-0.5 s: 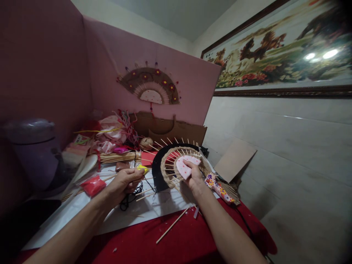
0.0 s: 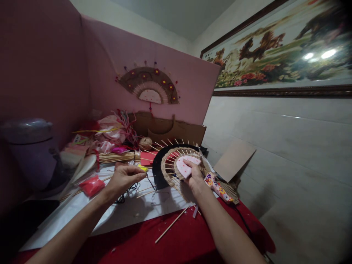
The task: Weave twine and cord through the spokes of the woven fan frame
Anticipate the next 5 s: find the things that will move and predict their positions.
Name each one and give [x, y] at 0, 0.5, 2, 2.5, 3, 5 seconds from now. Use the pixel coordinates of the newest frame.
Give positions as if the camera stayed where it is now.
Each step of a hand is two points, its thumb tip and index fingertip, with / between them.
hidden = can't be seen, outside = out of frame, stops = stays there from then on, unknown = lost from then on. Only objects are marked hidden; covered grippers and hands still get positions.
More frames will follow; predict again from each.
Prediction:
black cord: [127, 191] [147, 180] [152, 171] [154, 169] [125, 193] [126, 203]

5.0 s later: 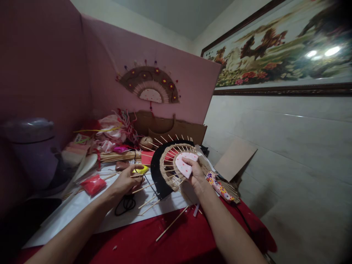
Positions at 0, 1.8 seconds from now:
left hand: [146, 180]/[144, 169] [149, 183]/[148, 187]

